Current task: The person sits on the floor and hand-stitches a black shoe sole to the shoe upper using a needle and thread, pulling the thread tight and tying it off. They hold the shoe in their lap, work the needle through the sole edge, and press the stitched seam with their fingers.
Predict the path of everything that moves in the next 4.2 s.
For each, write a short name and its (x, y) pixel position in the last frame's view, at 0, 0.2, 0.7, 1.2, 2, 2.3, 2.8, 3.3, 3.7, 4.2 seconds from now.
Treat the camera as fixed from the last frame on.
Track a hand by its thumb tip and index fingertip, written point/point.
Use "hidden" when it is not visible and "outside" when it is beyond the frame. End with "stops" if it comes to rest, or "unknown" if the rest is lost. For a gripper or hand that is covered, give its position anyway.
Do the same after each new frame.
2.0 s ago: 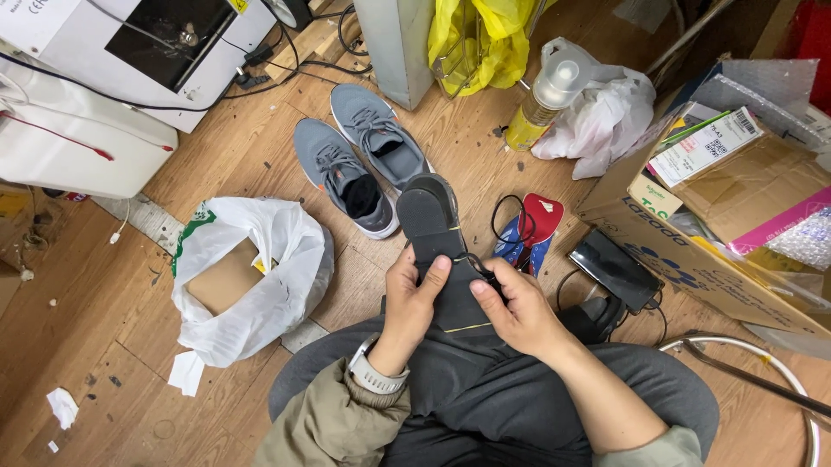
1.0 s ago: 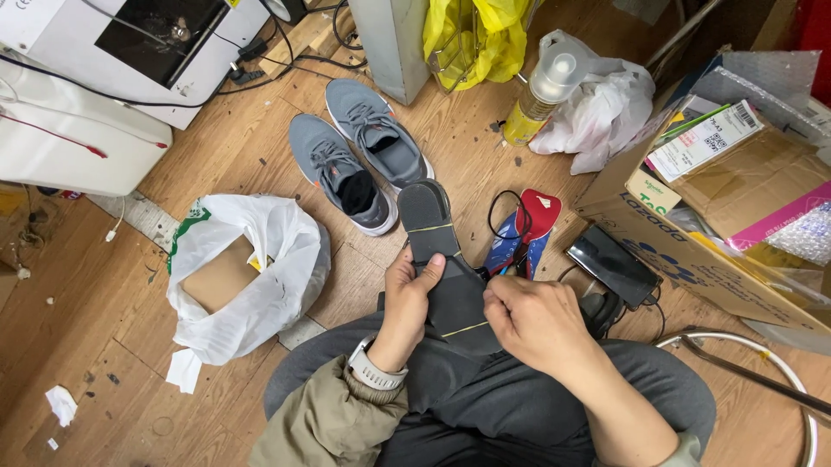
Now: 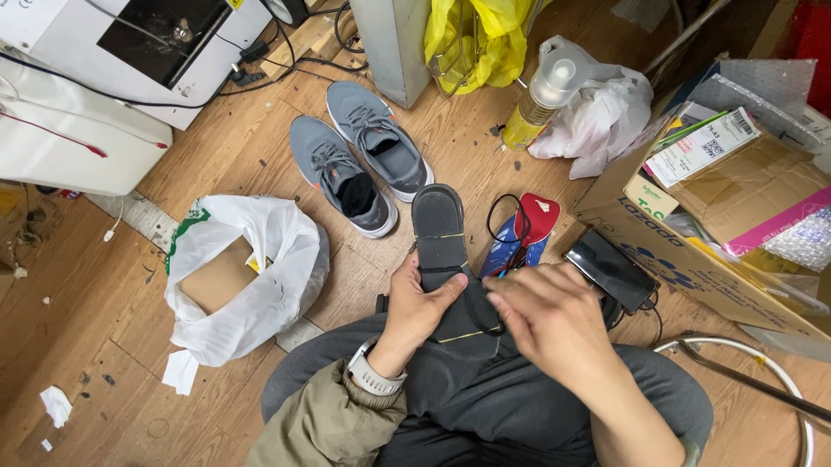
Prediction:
black shoe soles bundled with rubber bands: (449, 275) (454, 276) (457, 279) (453, 279) (455, 279) (462, 281) (469, 287) (463, 288) (462, 281) (458, 278)
black shoelace: (491, 228) (493, 227) (511, 222) (502, 224) (500, 230) (504, 229) (515, 228) (500, 230) stops
left hand: (461, 281)/(451, 257) (471, 284)/(454, 256) (471, 300)/(455, 260) (461, 296)/(454, 270) (461, 281)/(446, 273) (467, 289)/(455, 275) (471, 284)/(471, 271) (462, 278)/(460, 267) (462, 273)/(458, 266) (457, 273)/(451, 265)
right hand: (494, 299)/(492, 284) (485, 276)/(473, 275) (475, 291)/(481, 289) (472, 284)/(478, 283) (476, 287)/(475, 283) (482, 293)/(490, 301) (488, 284)/(501, 289) (481, 285)/(483, 267) (472, 272)/(475, 270) (493, 285)/(491, 275)

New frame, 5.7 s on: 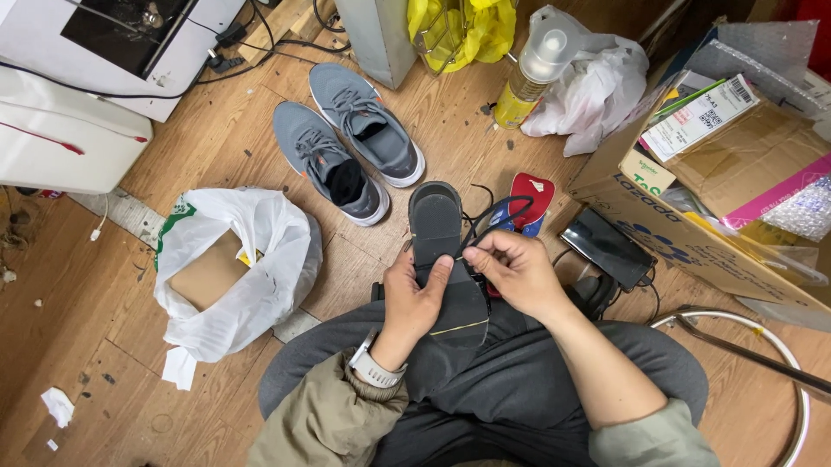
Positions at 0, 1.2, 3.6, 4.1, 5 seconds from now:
black shoe soles bundled with rubber bands: (448, 266) (455, 273) (441, 277) (438, 302) (447, 316)
black shoelace: (488, 214) (487, 226) (585, 185) (575, 200) (578, 204)
left hand: (450, 259)/(443, 248) (456, 260)/(454, 255) (423, 260)/(431, 256) (423, 261)/(435, 263) (432, 277)/(443, 277)
right hand: (469, 253)/(474, 265) (479, 256)/(480, 252) outside (454, 290)/(445, 280) (459, 318)/(472, 321)

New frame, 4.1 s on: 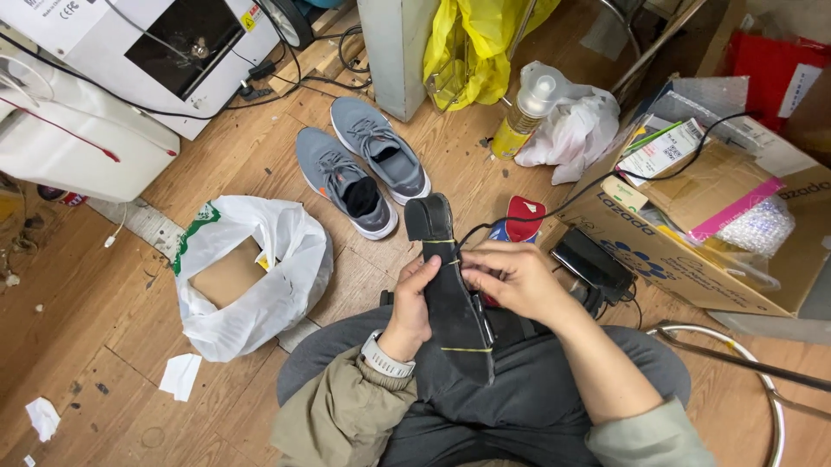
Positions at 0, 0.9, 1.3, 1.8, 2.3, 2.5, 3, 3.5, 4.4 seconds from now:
black shoe soles bundled with rubber bands: (449, 288) (456, 301) (456, 292) (456, 282) (470, 282) (467, 290) (471, 298) (471, 304) (462, 283)
left hand: (436, 255)/(446, 259) (443, 270)/(451, 272) (449, 275)/(451, 273) (452, 277)/(456, 269) (458, 284)/(465, 273) (458, 284)/(465, 274) (461, 291)/(466, 285) (462, 294)/(470, 284) (463, 282)/(461, 270)
right hand: (466, 273)/(459, 262) (469, 297)/(480, 302) (476, 285)/(479, 289) (493, 243)/(505, 218) (484, 244)/(479, 250) (479, 252)/(477, 260) (492, 263)/(488, 266) (495, 253)/(498, 264) (487, 273)/(486, 271)

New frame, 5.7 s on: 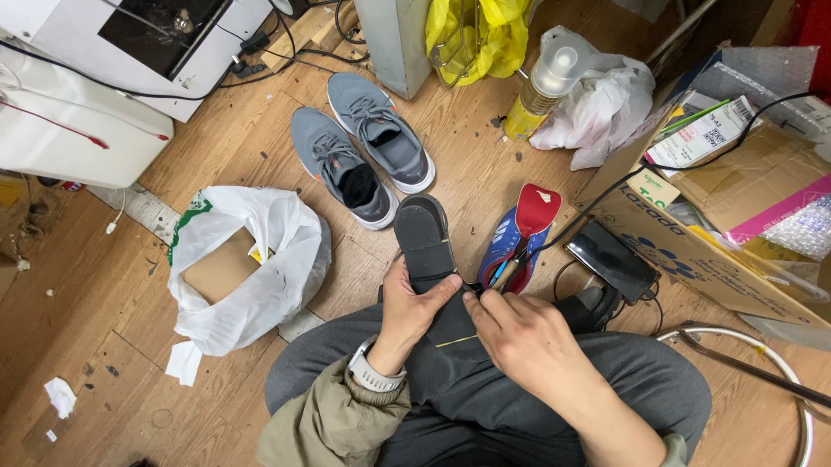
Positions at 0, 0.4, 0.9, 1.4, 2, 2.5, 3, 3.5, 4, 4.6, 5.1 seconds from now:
black shoe soles bundled with rubber bands: (438, 279) (448, 282) (458, 277) (458, 271) (442, 267) (439, 272) (445, 279) (483, 352) (496, 390) (494, 408) (487, 421)
black shoelace: (584, 214) (483, 371) (574, 257) (562, 259) (558, 260) (556, 260) (562, 265) (581, 310) (582, 342) (581, 362) (569, 368)
left hand: (457, 282)/(442, 270) (462, 290)/(448, 271) (477, 295)/(455, 255) (463, 282)/(448, 242) (449, 267)/(430, 243) (463, 270)/(436, 254) (470, 282)/(442, 261) (505, 363)/(478, 316) (472, 376)/(465, 366) (461, 387)/(459, 388) (447, 415)/(457, 403)
right hand: (481, 318)/(474, 295) (543, 413)/(511, 398) (479, 277)/(473, 275) (481, 274)/(477, 272) (475, 294)/(470, 307) (470, 302)/(469, 316) (487, 307)/(489, 325) (497, 340)/(491, 341) (511, 385)/(506, 386) (511, 409)/(507, 405) (504, 413)/(498, 407)

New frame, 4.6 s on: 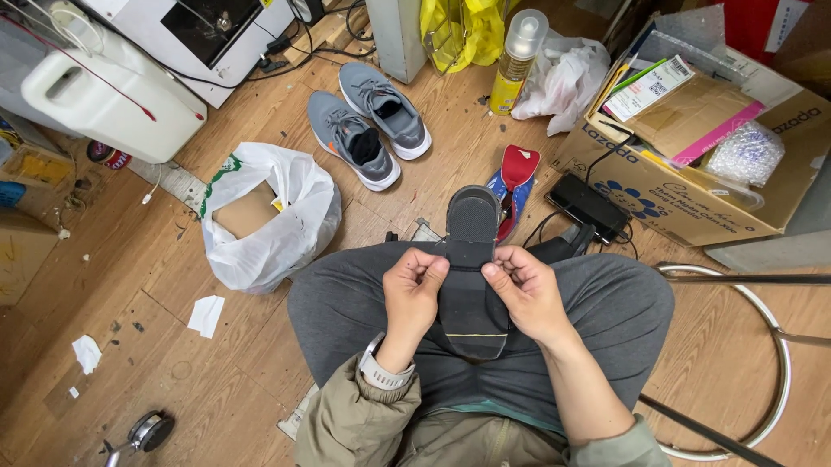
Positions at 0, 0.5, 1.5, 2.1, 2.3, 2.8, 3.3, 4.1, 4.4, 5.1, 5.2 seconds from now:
black shoe soles bundled with rubber bands: (471, 274) (464, 274) (428, 226) (425, 231) (425, 233) (422, 233) (419, 235) (413, 242) (412, 239) (405, 240) (404, 238)
black shoelace: (539, 227) (526, 222) (509, 190) (510, 196) (513, 195) (517, 190) (517, 191) (522, 194) stops
left hand: (445, 263)/(443, 267) (431, 267)/(440, 264) (428, 219)/(437, 216) (426, 225)/(434, 219) (418, 225)/(432, 224) (421, 229)/(428, 227) (420, 232)/(418, 235) (410, 252)/(409, 259) (411, 245)/(408, 258) (404, 250)/(403, 247) (402, 250)/(402, 245)
right hand: (483, 264)/(480, 266) (477, 264)/(473, 265) (434, 247)/(438, 230) (429, 257)/(433, 232) (427, 260)/(432, 231) (427, 256)/(431, 226) (427, 256)/(428, 227) (420, 260)/(419, 235) stops

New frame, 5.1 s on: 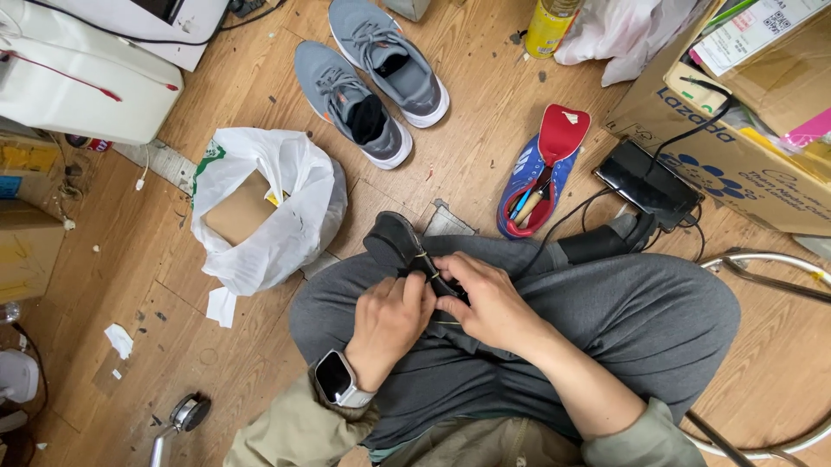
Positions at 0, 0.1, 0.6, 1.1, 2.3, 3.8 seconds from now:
black shoe soles bundled with rubber bands: (421, 270) (419, 268) (425, 266) (436, 268) (455, 289) (484, 301)
black shoelace: (569, 214) (567, 213) (558, 212) (557, 211) (483, 271) (566, 255)
left hand: (420, 282)/(418, 279) (418, 282)/(417, 278) (437, 297)/(431, 285) (425, 297)/(451, 257) (444, 283)/(450, 271) (475, 297)/(476, 282)
right hand: (439, 299)/(432, 264) (438, 304)/(431, 269) (454, 304)/(440, 266) (450, 294)/(450, 257) (486, 273)/(482, 269) (553, 246)/(555, 234)

